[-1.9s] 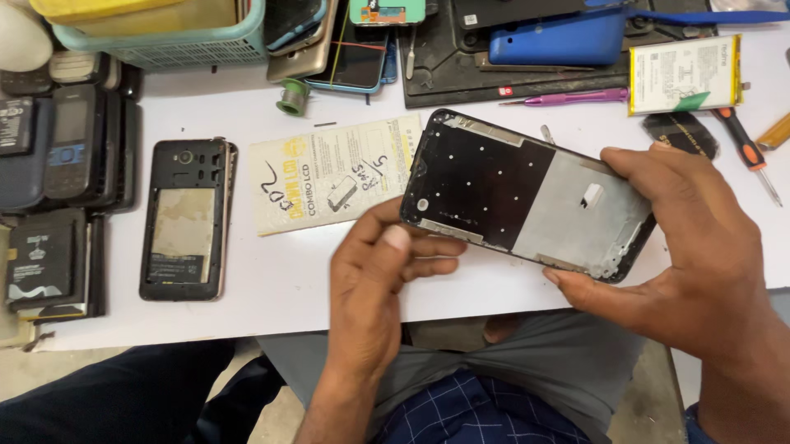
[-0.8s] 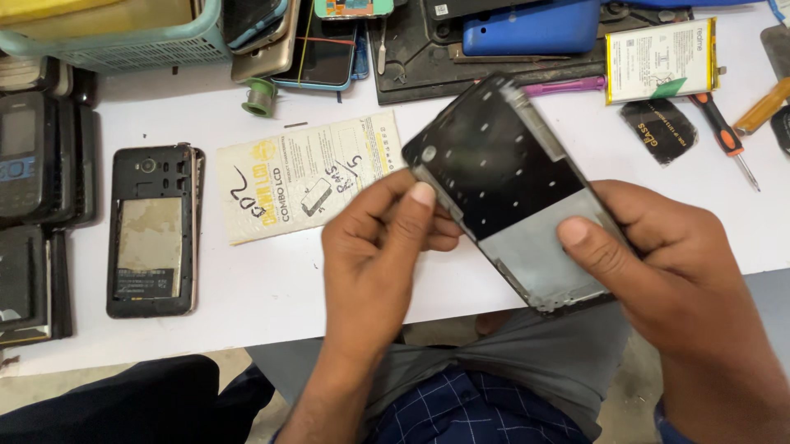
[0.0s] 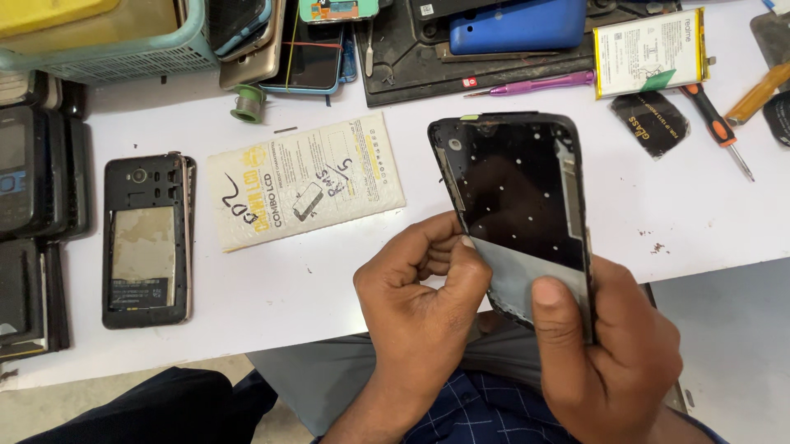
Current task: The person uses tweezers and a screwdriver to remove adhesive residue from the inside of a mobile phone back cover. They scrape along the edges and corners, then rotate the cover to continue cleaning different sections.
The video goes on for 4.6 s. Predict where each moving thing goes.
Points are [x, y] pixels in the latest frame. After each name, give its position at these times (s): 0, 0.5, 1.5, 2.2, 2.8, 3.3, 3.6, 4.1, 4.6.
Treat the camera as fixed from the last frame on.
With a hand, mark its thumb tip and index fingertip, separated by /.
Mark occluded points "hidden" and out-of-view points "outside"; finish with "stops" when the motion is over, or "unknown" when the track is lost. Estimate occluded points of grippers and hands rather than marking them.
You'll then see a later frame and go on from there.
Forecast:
black and silver phone frame: [518, 224] [494, 234] [430, 202] [435, 165] [601, 102] [662, 152] [659, 143] outside hidden
left hand: [471, 243]/[474, 214] [441, 240]/[451, 222] [365, 225]/[377, 178] [370, 167]/[380, 152] [520, 115]/[507, 111] [526, 185]/[537, 229] [530, 216]/[529, 249] [617, 250]/[547, 271] unknown
right hand: [547, 277]/[555, 254] [522, 286]/[536, 265] [453, 261]/[470, 246] [460, 231]/[484, 208] [643, 198]/[652, 172] [747, 247]/[709, 230] [752, 248]/[695, 235] outside unknown

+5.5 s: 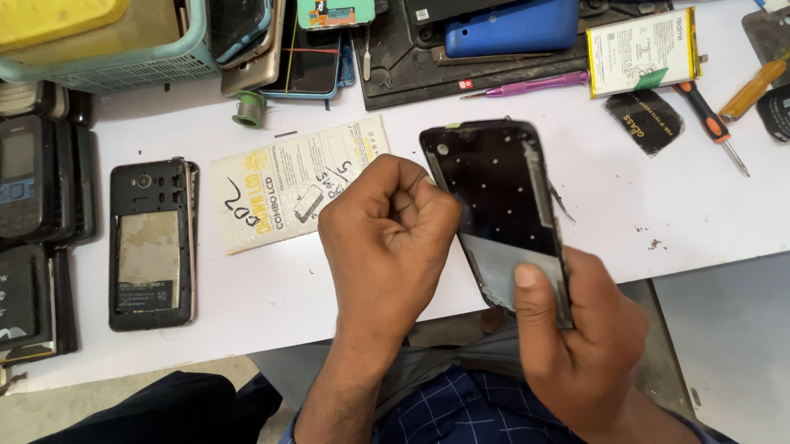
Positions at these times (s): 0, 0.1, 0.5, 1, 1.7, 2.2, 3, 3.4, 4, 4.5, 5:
black and silver phone frame: [497, 222] [515, 199] [595, 170] [562, 245] [516, 227] [528, 241] [519, 286] [564, 308] [514, 280] [535, 262] [530, 257]
orange and black screwdriver: [715, 127] [715, 127] [715, 127] [715, 127] [715, 127] [715, 127] [715, 127] [696, 150] [755, 144] [720, 281] [638, 251]
white and yellow phone battery: [641, 53] [641, 53] [641, 53] [641, 53] [641, 53] [641, 53] [641, 53] [641, 53] [681, 121] [708, 152] [708, 152]
left hand: [435, 187]/[434, 211] [446, 181]/[445, 203] [500, 161]/[492, 169] [493, 190]/[482, 197] [441, 183]/[429, 212] [400, 226]/[389, 282] [486, 277]/[500, 277] [531, 293]/[547, 282] [501, 275]/[501, 252] [518, 276]/[517, 245] [516, 278]/[510, 248]
right hand: [525, 268]/[533, 256] [544, 245]/[550, 233] [625, 216]/[619, 220] [600, 307]/[613, 287] [546, 284]/[552, 271] [567, 300]/[544, 290] [599, 326]/[554, 291] [773, 206]/outside outside [754, 335]/[751, 315] [622, 297]/[633, 269]

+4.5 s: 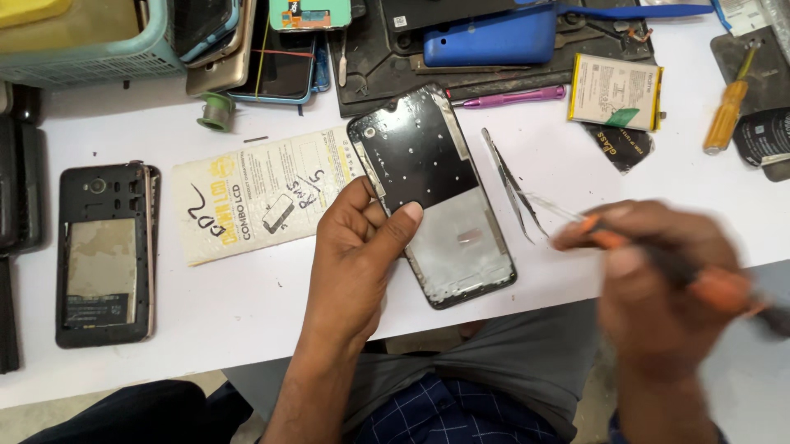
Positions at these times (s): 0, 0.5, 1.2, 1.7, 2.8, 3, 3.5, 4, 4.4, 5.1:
black and silver phone frame: [432, 199] [425, 192] [397, 238] [431, 221] [438, 217] [440, 216] [425, 194] [423, 165] [421, 156] [417, 159]
orange and black screwdriver: [654, 257] [572, 244] [500, 316] [570, 245] [531, 263] [553, 258] [617, 215] [526, 169] [513, 189] [504, 278]
left hand: [413, 211]/[416, 182] [407, 209]/[407, 184] [341, 215]/[346, 160] [368, 221]/[363, 184] [381, 220]/[372, 199] [384, 220]/[374, 203] [378, 212]/[366, 193] [372, 123]/[379, 116] [349, 139]/[458, 112] [318, 150]/[457, 126]
right hand: [624, 256]/[626, 240] [514, 231]/[526, 204] [457, 311]/[465, 302] [519, 224]/[532, 207] [550, 280]/[542, 256] [565, 267]/[563, 253] [646, 224]/[644, 213] [524, 201]/[511, 179] [490, 218]/[493, 196] [504, 300]/[504, 276]

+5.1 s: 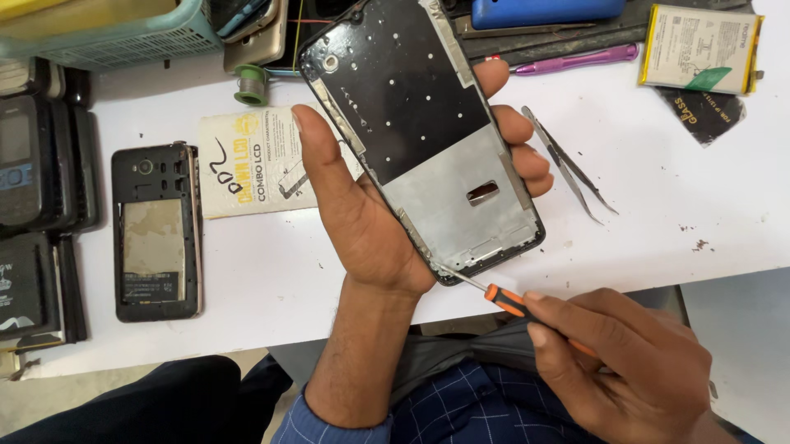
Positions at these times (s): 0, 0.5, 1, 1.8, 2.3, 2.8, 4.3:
black and silver phone frame: [425, 138] [418, 138] [414, 140] [445, 151] [443, 148] [447, 148] [440, 152]
orange and black screwdriver: [543, 318] [521, 320] [500, 321] [494, 296] [494, 294] [503, 301] [564, 298]
left hand: [294, 127]/[481, 89] [313, 120]/[471, 88] [316, 118]/[460, 82] [346, 127]/[490, 100] [354, 121]/[492, 98] [354, 128]/[494, 101] [339, 150]/[493, 121]
right hand: [540, 321]/[541, 291] [521, 332]/[512, 304] [495, 323]/[491, 305] [491, 307]/[489, 286] [488, 295]/[487, 278] [497, 308]/[496, 284] [552, 298]/[537, 273]

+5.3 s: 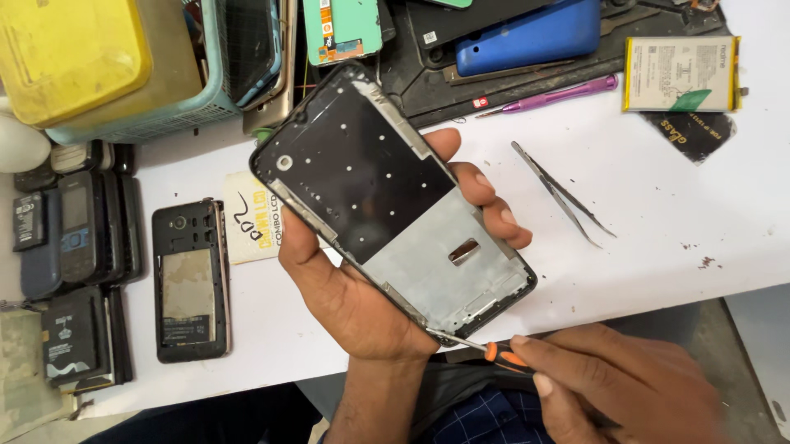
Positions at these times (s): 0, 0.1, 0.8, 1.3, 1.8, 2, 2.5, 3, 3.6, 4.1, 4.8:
black and silver phone frame: [395, 210] [390, 210] [400, 224] [406, 226] [414, 230] [413, 230] [403, 230] [388, 234] [385, 242] [391, 243] [398, 245]
orange and black screwdriver: [543, 369] [536, 378] [521, 388] [541, 402] [535, 395] [544, 404] [539, 402] [544, 403] [555, 406] [563, 401] [568, 389]
left hand: [279, 215]/[439, 159] [277, 219]/[428, 157] [288, 231]/[430, 173] [289, 228]/[434, 165] [302, 234]/[446, 176] [300, 230]/[444, 170] [298, 238]/[441, 169] [281, 259]/[414, 167] [283, 257]/[415, 175] [286, 257]/[417, 177] [288, 263]/[430, 186]
right hand: [540, 371]/[526, 347] [531, 372]/[520, 350] [519, 383]/[514, 361] [538, 387]/[529, 371] [527, 385]/[523, 365] [537, 392]/[527, 370] [536, 396]/[532, 374] [532, 397]/[534, 376] [533, 400]/[532, 371] [535, 397]/[535, 366] [551, 397]/[537, 362]

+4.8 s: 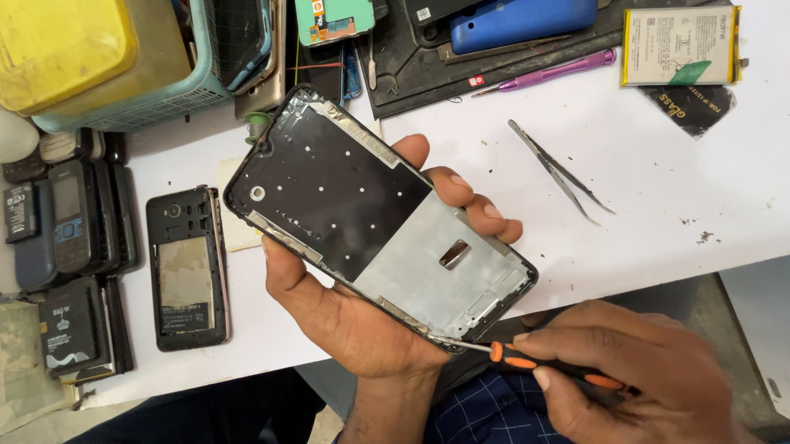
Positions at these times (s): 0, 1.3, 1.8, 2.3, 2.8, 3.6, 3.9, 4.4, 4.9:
black and silver phone frame: [381, 222] [367, 228] [357, 229] [346, 227] [344, 219] [377, 235] [399, 244] [394, 244] [389, 246]
orange and black screwdriver: [562, 369] [561, 363] [565, 348] [576, 362] [554, 348] [694, 389] [632, 394] [591, 397] [585, 403]
left hand: [267, 243]/[414, 158] [254, 260]/[397, 164] [249, 282]/[402, 185] [235, 260]/[364, 165] [245, 241]/[337, 138] [264, 268]/[408, 167] [288, 280]/[442, 195] [288, 281]/[444, 198] [282, 282]/[441, 194]
right hand: [544, 378]/[530, 342] [541, 369]/[524, 342] [548, 364]/[532, 337] [546, 360]/[517, 332] [515, 347]/[512, 322] [690, 404]/[664, 374] [549, 377]/[544, 352] [504, 379]/[499, 351] [495, 390]/[494, 362]

